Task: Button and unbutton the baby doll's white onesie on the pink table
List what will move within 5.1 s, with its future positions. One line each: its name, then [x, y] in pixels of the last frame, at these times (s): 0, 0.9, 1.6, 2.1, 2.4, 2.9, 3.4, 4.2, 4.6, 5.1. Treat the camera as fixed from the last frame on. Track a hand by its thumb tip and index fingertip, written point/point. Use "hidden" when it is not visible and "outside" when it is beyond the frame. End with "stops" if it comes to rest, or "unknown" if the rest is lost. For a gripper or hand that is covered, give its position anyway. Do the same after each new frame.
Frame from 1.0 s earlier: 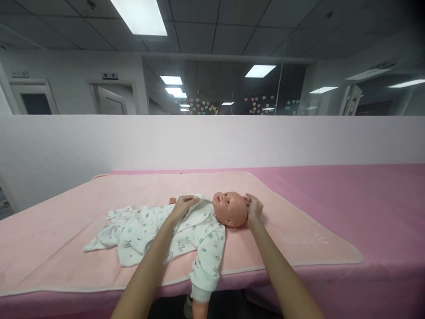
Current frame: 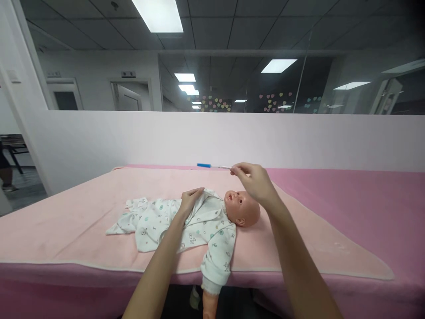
thermometer with blue end: [214, 167] [267, 239] [272, 239] stops
left hand: [205, 192]/[206, 190] [206, 193]/[206, 201] [206, 192]/[207, 197] [205, 193]/[206, 196] [205, 193]/[206, 197] [212, 201]/[213, 201] [211, 205]/[214, 202] [212, 202]/[215, 201] [212, 202]/[215, 201] [212, 205]/[217, 203]
right hand: [231, 172]/[228, 179] [270, 226]/[266, 223] [212, 215]/[204, 212] [215, 214]/[205, 212] [213, 214]/[205, 213] [214, 208]/[206, 206] [214, 208]/[206, 205] [216, 206]/[208, 202] [216, 205]/[208, 201] [216, 205]/[209, 205]

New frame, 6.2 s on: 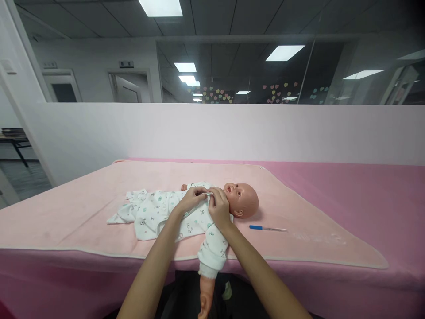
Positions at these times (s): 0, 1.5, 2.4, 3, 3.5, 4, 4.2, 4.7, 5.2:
left hand: [206, 196]/[211, 195] [207, 195]/[209, 199] [205, 203]/[208, 194] [195, 208]/[199, 201] [196, 207]/[198, 205] [195, 207]/[197, 205] [195, 206]/[197, 204] [189, 209]/[195, 209] [194, 207]/[194, 210]
right hand: [214, 196]/[206, 192] [211, 199]/[203, 193] [213, 196]/[206, 191] [200, 205]/[197, 203] stops

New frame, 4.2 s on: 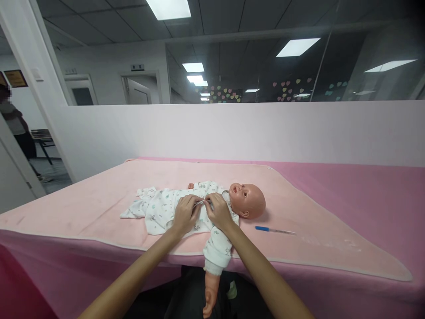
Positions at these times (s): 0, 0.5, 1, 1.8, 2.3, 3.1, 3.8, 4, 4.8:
left hand: [201, 204]/[203, 202] [196, 206]/[201, 207] [200, 204]/[200, 208] [187, 209]/[190, 202] [179, 206]/[186, 204] [188, 209]/[191, 207] stops
right hand: [207, 201]/[205, 204] [208, 202]/[205, 203] [206, 202]/[204, 203] [207, 203]/[205, 203] [189, 209]/[187, 210] [194, 205]/[193, 209] stops

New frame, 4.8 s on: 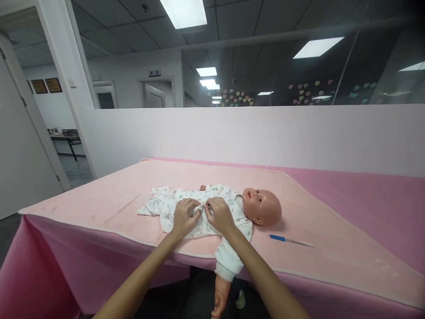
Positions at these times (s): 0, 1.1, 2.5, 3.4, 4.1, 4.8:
thermometer with blue end: [292, 241] [292, 241] [292, 241] [291, 227] [287, 199] [330, 173]
right hand: [207, 206]/[207, 210] [209, 203]/[208, 207] [284, 229]/[280, 224] [292, 226]/[296, 230] [276, 199]/[292, 202] [288, 170]/[277, 196]

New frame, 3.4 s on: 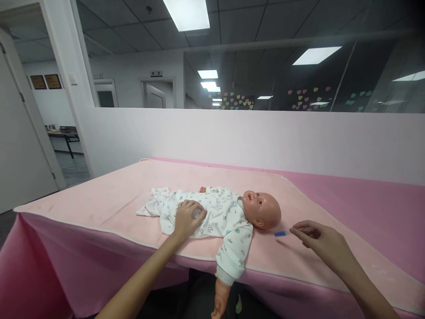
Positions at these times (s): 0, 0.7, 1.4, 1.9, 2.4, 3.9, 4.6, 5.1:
thermometer with blue end: [292, 231] [289, 203] [333, 179] hidden hidden [287, 244] stops
left hand: [205, 210]/[204, 213] [205, 210]/[204, 213] [205, 211]/[204, 213] [193, 205]/[194, 200] [229, 202]/[232, 200] [229, 203]/[230, 201] [230, 204]/[232, 202] [233, 206]/[235, 202]
right hand: [292, 230]/[296, 234] [277, 203]/[294, 206] [291, 175]/[279, 200] [288, 240]/[284, 243] [259, 208]/[253, 207] [235, 205]/[229, 200] [237, 205]/[233, 198] [239, 204]/[237, 196]

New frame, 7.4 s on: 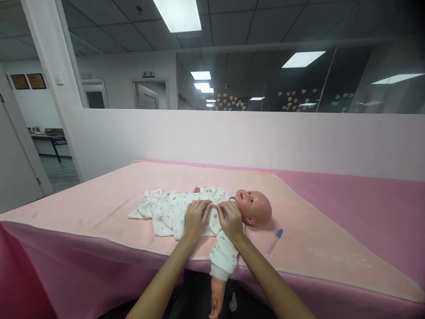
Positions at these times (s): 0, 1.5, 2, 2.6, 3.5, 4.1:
thermometer with blue end: [276, 240] [276, 240] [276, 240] [276, 240] [271, 247] [232, 192]
left hand: [211, 207]/[212, 205] [191, 209]/[195, 207] [196, 212]/[199, 207] [192, 208]/[196, 204] [224, 204]/[225, 205] [210, 186]/[209, 190]
right hand: [219, 208]/[217, 210] [222, 207]/[219, 209] [222, 206]/[219, 209] [222, 206]/[219, 209] [278, 247]/[269, 248] [235, 191]/[234, 191]

